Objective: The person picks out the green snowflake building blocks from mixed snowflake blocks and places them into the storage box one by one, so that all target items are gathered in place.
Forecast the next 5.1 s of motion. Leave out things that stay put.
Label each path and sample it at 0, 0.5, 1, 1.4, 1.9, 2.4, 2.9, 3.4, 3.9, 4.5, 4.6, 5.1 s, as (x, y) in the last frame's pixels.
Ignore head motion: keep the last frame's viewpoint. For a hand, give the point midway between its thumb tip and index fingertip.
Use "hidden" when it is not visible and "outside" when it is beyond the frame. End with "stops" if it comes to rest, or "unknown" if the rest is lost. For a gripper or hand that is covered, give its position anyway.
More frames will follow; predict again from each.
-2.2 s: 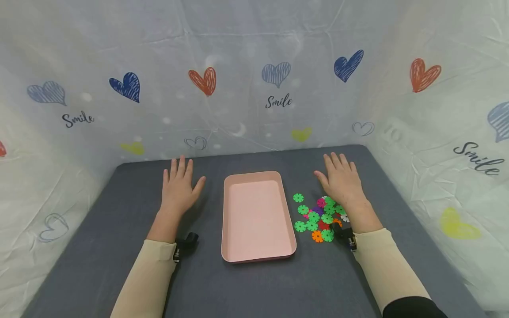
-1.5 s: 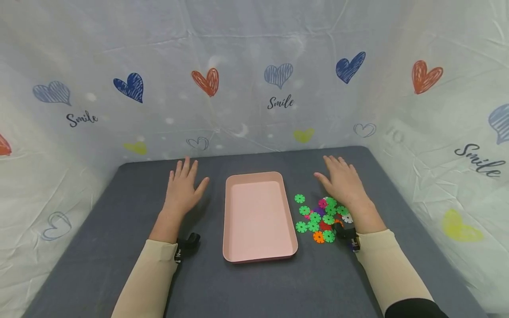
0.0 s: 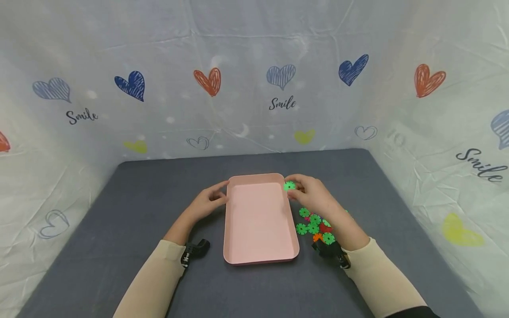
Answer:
green snowflake block: (289, 187) (251, 214) (237, 252) stops
green snowflake block: (305, 212) (305, 212) (305, 212) (305, 212) (304, 211) (303, 211) (288, 193) (243, 216) (238, 236) stops
right hand: (284, 187) (249, 216) (236, 253) (240, 254) (276, 203) (301, 212) (283, 195) (240, 217) (236, 240) (245, 218) (256, 207) (324, 196)

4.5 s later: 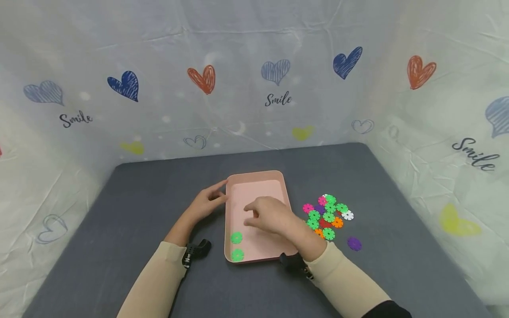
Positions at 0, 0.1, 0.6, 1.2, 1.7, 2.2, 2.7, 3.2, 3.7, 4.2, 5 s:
green snowflake block: (330, 200) (330, 200) (331, 198) (327, 184) (274, 181) (236, 216) (237, 224) stops
green snowflake block: (342, 208) (342, 208) (342, 208) (342, 208) (342, 208) (342, 208) (342, 208) (341, 208) (341, 208) (336, 191) (238, 200)
right hand: (244, 218) (255, 206) (323, 193) (320, 185) (269, 182) (235, 214) (235, 223) (286, 190) (336, 208) (332, 193) (237, 198)

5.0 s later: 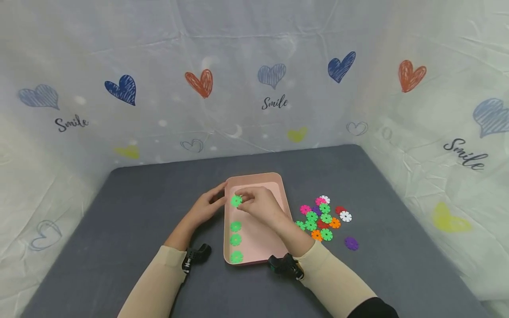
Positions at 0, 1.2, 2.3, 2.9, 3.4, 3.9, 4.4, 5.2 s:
green snowflake block: (236, 201) (234, 214) stops
green snowflake block: (324, 208) (324, 208) (311, 191) (250, 188) (235, 203) stops
right hand: (236, 200) (246, 201) (307, 190) (248, 187) (232, 203) (256, 192) (306, 214) (308, 217)

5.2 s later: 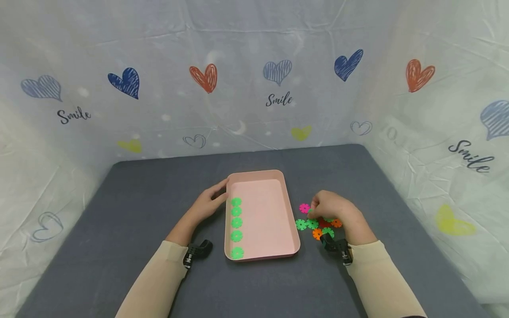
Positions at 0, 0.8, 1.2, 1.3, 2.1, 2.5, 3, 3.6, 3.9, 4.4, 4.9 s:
green snowflake block: (313, 213) (255, 237) (252, 251) stops
green snowflake block: (301, 224) (301, 224) (301, 224) (301, 224) (301, 223) (292, 200) (254, 219) (251, 232) stops
green snowflake block: (313, 224) (313, 224) (313, 224) (313, 224) (313, 224) (313, 224) (313, 224) (313, 224) (312, 224) (311, 223) (304, 201)
right hand: (310, 216) (253, 239) (251, 247) (255, 236) (304, 225) (288, 203) (253, 217) (253, 227) (270, 209) (313, 224) (300, 203)

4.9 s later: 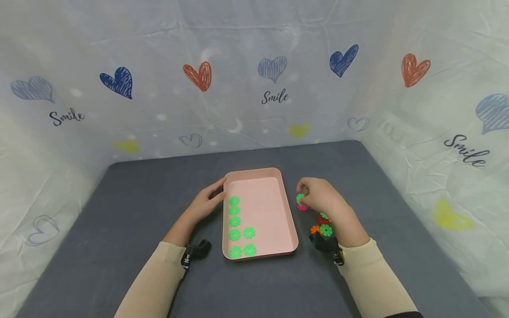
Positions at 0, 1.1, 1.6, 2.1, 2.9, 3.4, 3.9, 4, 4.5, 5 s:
green snowflake block: (301, 199) (247, 219) stops
green snowflake block: (325, 214) (325, 214) (325, 214) (324, 212) (249, 202) (248, 208) stops
green snowflake block: (326, 231) (326, 231) (326, 231) (326, 231) (326, 231) (326, 231) (326, 231) (326, 231) (313, 208) (252, 193)
right hand: (297, 201) (244, 220) (301, 200) (322, 212) (248, 202) (246, 206) (307, 216) (318, 227) (305, 209) (249, 194)

